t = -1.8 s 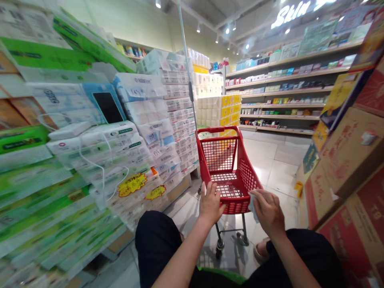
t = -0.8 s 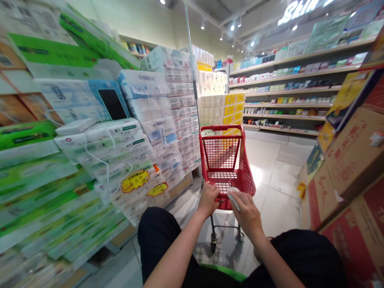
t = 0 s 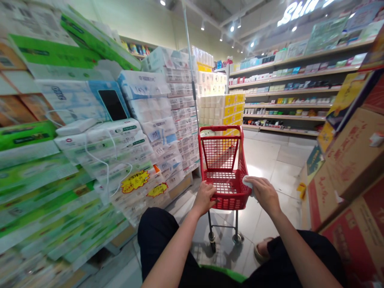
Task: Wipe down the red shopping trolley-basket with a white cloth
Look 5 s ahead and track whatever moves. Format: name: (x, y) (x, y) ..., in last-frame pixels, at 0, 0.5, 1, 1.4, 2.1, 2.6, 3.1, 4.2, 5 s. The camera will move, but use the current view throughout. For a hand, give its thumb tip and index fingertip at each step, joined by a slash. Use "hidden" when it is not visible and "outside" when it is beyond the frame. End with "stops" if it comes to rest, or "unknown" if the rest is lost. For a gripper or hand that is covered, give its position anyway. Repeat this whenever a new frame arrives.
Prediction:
red shopping trolley: (223, 171) (218, 171) (213, 171) (212, 171) (220, 168) (226, 169) (231, 169) (236, 169) (236, 169)
white cloth: (248, 184) (233, 201) (232, 195) (231, 177) (224, 199) (231, 190) (231, 191) (237, 187) (233, 185)
left hand: (219, 200)/(217, 196) (217, 191)/(213, 193) (224, 197)/(220, 199) (221, 202)/(215, 200) (219, 199)/(210, 195) (221, 204)/(211, 198) (225, 203)/(219, 196) (222, 197)/(215, 198) (221, 196)/(214, 198)
right hand: (252, 185)/(245, 181) (233, 200)/(226, 193) (234, 190)/(227, 187) (231, 172)/(227, 171) (224, 189)/(219, 188) (232, 186)/(227, 182) (234, 186)/(227, 181) (238, 183)/(232, 178) (235, 188)/(228, 179)

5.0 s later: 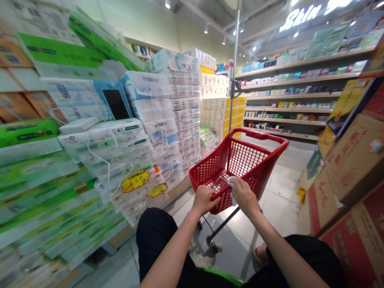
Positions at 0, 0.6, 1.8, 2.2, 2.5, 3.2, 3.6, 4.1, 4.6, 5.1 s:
white cloth: (233, 187) (247, 183) (227, 192) (249, 177) (221, 194) (244, 183) (236, 188) (242, 186) (247, 180) (244, 182)
left hand: (220, 199)/(214, 200) (227, 197)/(223, 195) (215, 196)/(215, 193) (217, 196)/(214, 196) (215, 195)/(215, 193) (219, 197)/(217, 195) (218, 196)/(217, 194) (219, 198)/(218, 196) (205, 195)/(209, 188) (226, 195)/(226, 177)
right hand: (235, 190)/(228, 182) (248, 183)/(239, 175) (229, 193)/(220, 183) (252, 176)/(246, 168) (226, 195)/(218, 184) (247, 183)/(240, 173) (239, 188)/(231, 179) (247, 187)/(239, 176) (252, 182)/(243, 170) (249, 183)/(239, 172)

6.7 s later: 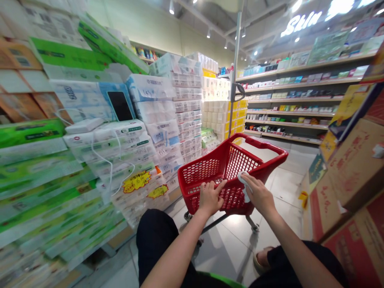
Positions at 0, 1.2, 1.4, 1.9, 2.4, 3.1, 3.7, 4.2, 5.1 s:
white cloth: (245, 186) (253, 179) (239, 185) (256, 176) (243, 184) (237, 186) (228, 187) (252, 177) (222, 195)
left hand: (220, 197)/(226, 180) (219, 198)/(225, 180) (221, 199)/(226, 180) (221, 200)/(226, 180) (221, 200)/(226, 180) (218, 199)/(223, 180) (217, 198)/(221, 179) (221, 200)/(225, 181) (211, 194)/(216, 179)
right hand: (249, 187)/(240, 176) (258, 180)/(251, 168) (242, 188)/(234, 175) (261, 177)/(255, 166) (247, 185)/(239, 175) (242, 187)/(232, 177) (234, 189)/(226, 178) (256, 179)/(249, 167) (227, 196)/(218, 184)

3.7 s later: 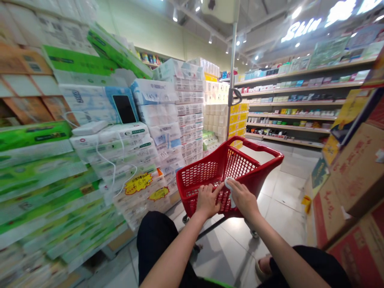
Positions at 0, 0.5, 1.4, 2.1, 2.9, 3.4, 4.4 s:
white cloth: (230, 190) (254, 181) (224, 198) (226, 199) (224, 201) (248, 195) (234, 212)
left hand: (219, 201)/(223, 182) (223, 203)/(227, 184) (213, 197)/(218, 182) (216, 198)/(222, 183) (212, 201)/(213, 195) (228, 213)/(228, 194) (232, 214)/(226, 209)
right hand: (236, 192)/(228, 181) (259, 182)/(251, 171) (229, 199)/(220, 187) (231, 201)/(223, 189) (229, 203)/(220, 191) (252, 193)/(246, 182) (241, 215)/(230, 204)

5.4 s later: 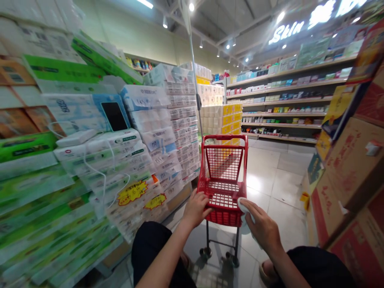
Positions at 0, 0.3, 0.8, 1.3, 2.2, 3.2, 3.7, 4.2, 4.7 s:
white cloth: (244, 214) (229, 214) (252, 212) (251, 209) (243, 216) (250, 216) (242, 221) (255, 217) (248, 217)
left hand: (214, 211)/(212, 205) (222, 210)/(220, 208) (223, 213)/(225, 211) (226, 214)/(227, 213) (231, 214)/(233, 214) (236, 216)/(234, 199) (236, 210)/(237, 195) (234, 210)/(244, 198) (229, 209)/(236, 194)
right hand: (250, 214)/(241, 201) (236, 220)/(227, 203) (259, 214)/(253, 199) (257, 212)/(251, 198) (247, 216)/(241, 202) (254, 215)/(249, 201) (245, 220)/(240, 207) (257, 214)/(254, 200) (255, 219)/(249, 204)

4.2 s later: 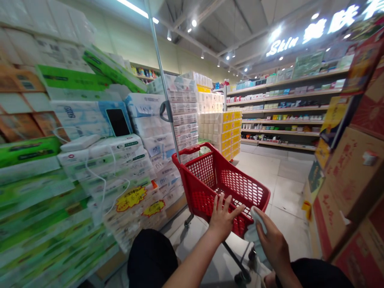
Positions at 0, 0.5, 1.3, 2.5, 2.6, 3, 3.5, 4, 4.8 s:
white cloth: (255, 226) (247, 226) (241, 215) (264, 227) (259, 225) (243, 210) (219, 212) (201, 192) (205, 195)
left hand: (233, 218)/(243, 206) (228, 217)/(236, 201) (236, 223)/(240, 200) (234, 221)/(239, 199) (235, 222)/(239, 199) (245, 221)/(246, 203) (242, 216)/(244, 201) (206, 199)/(214, 187) (209, 200)/(217, 189)
right hand: (257, 223)/(254, 208) (254, 228)/(248, 212) (244, 219)/(241, 202) (269, 227)/(271, 210) (262, 223)/(264, 208) (251, 218)/(252, 202) (252, 216)/(251, 208) (252, 217)/(252, 210) (247, 216)/(247, 211)

